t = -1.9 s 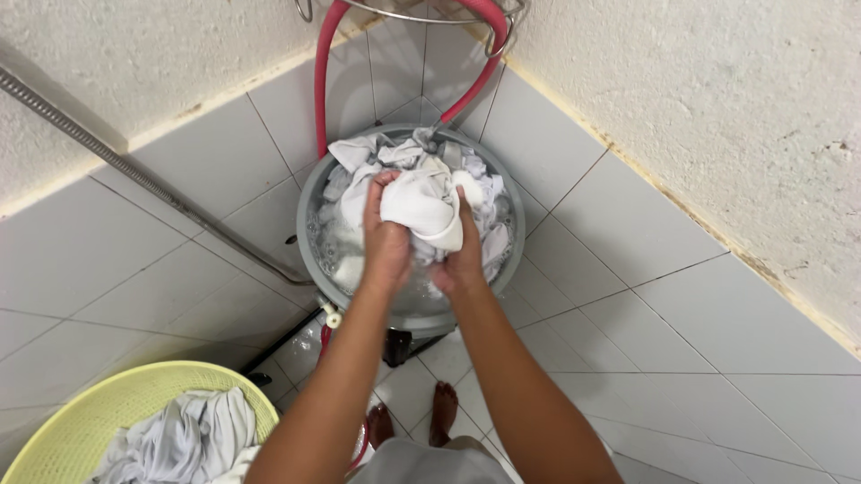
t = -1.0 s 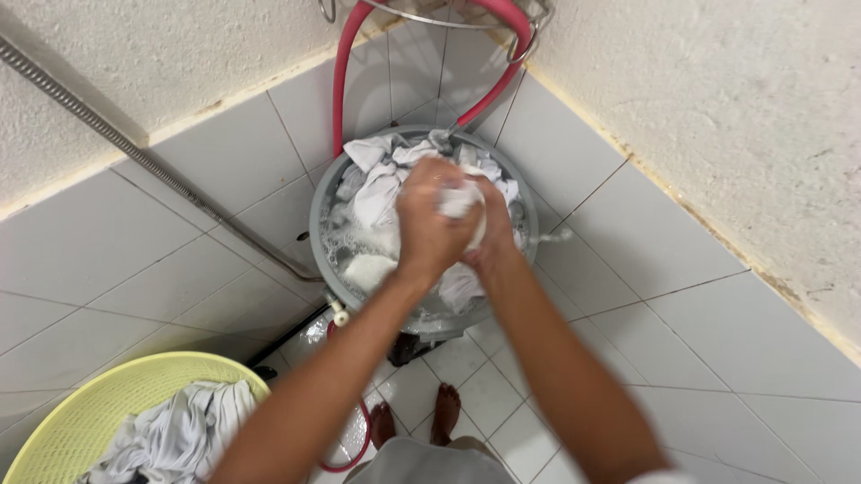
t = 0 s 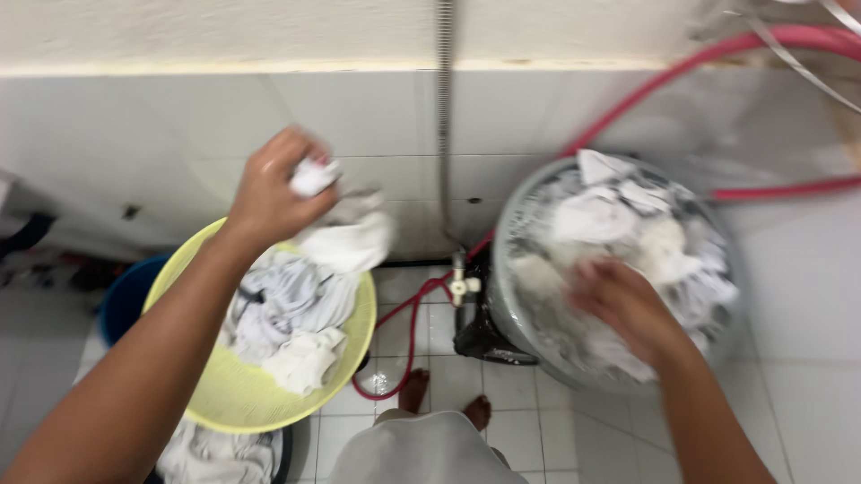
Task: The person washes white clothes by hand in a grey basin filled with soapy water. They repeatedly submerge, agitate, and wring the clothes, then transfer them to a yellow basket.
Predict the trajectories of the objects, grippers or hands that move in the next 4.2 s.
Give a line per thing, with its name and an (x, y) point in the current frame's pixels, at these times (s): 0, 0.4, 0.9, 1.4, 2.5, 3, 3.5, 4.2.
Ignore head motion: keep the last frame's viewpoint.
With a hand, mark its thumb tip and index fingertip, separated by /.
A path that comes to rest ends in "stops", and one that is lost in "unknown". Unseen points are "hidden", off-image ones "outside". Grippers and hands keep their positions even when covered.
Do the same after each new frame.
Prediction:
small white garment: (339, 226) (256, 313) (269, 320) stops
long lavender-white garment: (697, 293) (677, 322) (857, 219) (607, 302) outside (597, 310) (668, 314) (759, 288)
left hand: (333, 194)/(320, 172) (325, 317)/(323, 293) (613, 301)/(616, 264) (555, 294)/(564, 282) (785, 242)/(784, 225) (549, 288)/(563, 279) (674, 252)/(662, 234) (587, 291)/(593, 218)
right hand: (594, 281)/(586, 285) (618, 350)/(625, 344) outside (610, 293)/(618, 284) unknown

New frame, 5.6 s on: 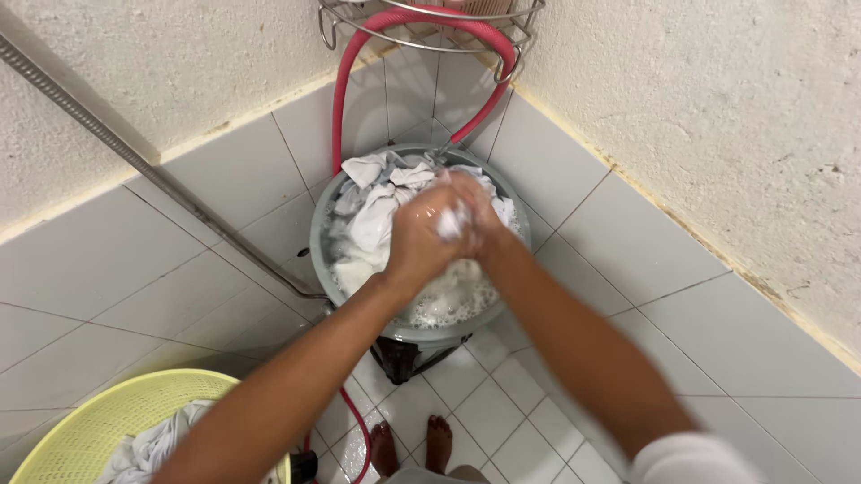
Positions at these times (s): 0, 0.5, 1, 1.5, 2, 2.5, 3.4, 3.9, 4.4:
long lavender-white garment: (453, 221) (414, 250) (165, 467) (215, 410) stops
pale lavender-white garment: (502, 210) (502, 210) (494, 228) (460, 214) (477, 176) (445, 291) (435, 203) (433, 198) (435, 235)
left hand: (465, 227)/(459, 213) (481, 296)/(489, 294) (194, 461)/(185, 415) (335, 335)/(339, 318) (408, 226)/(421, 233) (433, 291)/(440, 281) (328, 196)/(338, 193) (410, 193)/(399, 173) (386, 215)/(438, 225)
right hand: (449, 180)/(430, 184) (408, 250)/(406, 235) (495, 270)/(498, 268) (463, 183)/(482, 181) (511, 118)/(518, 112) (452, 280)/(453, 273) (492, 198)/(484, 151) (495, 191)/(454, 182) (433, 222)/(436, 214)

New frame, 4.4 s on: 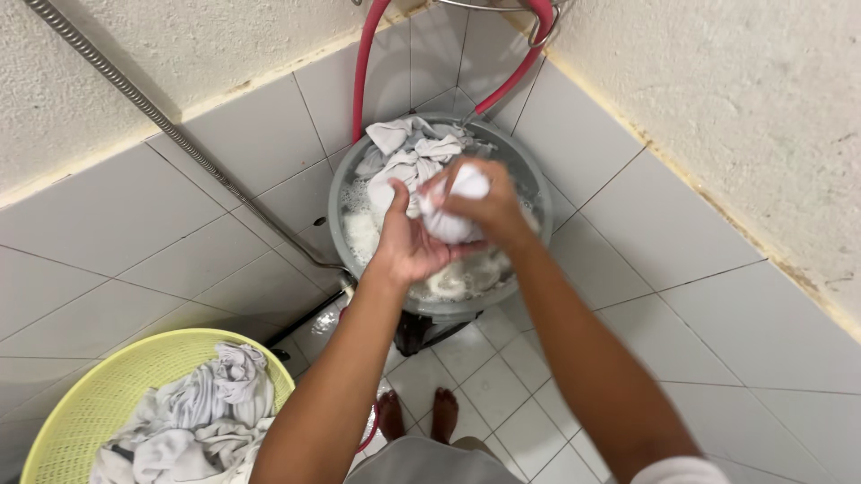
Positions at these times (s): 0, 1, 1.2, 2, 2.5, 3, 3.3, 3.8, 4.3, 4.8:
pale lavender-white garment: (455, 204) (443, 234) (227, 313) (193, 388) stops
white shirt with blue-green print: (397, 186) (397, 186) (384, 191) (410, 213) (475, 32) (506, 153) (492, 105) (433, 154) (516, 110) (379, 168)
left hand: (401, 184)/(454, 197) (450, 265)/(475, 254) (269, 322)/(278, 283) (288, 368)/(291, 352) (437, 164)/(422, 140) (445, 203)/(430, 176) (427, 194)/(409, 183) (401, 166)/(412, 154) outside (314, 49)/(336, 66)
right hand: (451, 192)/(454, 184) (428, 198)/(438, 204) (429, 178)/(417, 171) (446, 206)/(442, 209) outside (536, 48)/(523, 68) outside (497, 73)/(481, 63) (451, 209)/(460, 199) (419, 231)/(423, 215)

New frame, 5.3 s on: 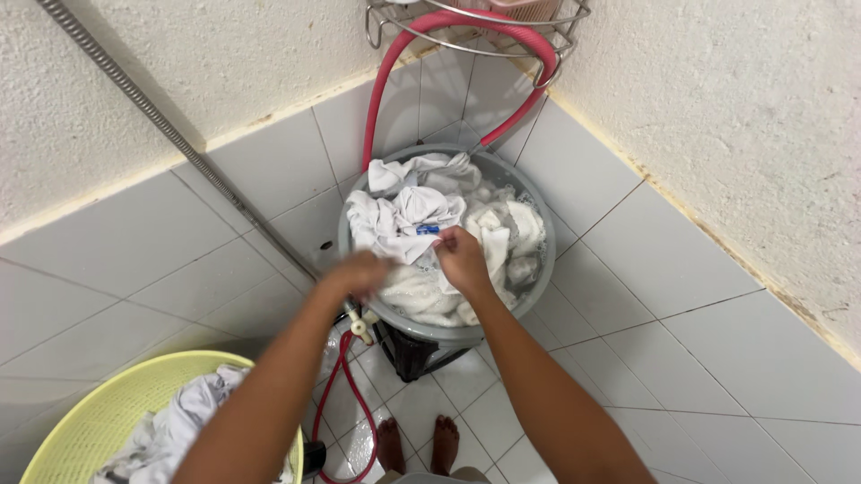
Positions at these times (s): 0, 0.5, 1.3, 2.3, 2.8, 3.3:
white shirt with blue-green print: (410, 226) (437, 221) (429, 220) (448, 279) (471, 199) (483, 123)
left hand: (393, 255)/(383, 271) (431, 183)/(439, 162) (384, 165)/(370, 178) (408, 281)/(413, 278) (441, 161)/(424, 151) (349, 104)/(386, 68)
right hand: (433, 245)/(434, 241) (442, 201)/(441, 148) (510, 171)/(491, 171) (477, 298)/(475, 280) (556, 169)/(557, 124) (668, 4)/outside

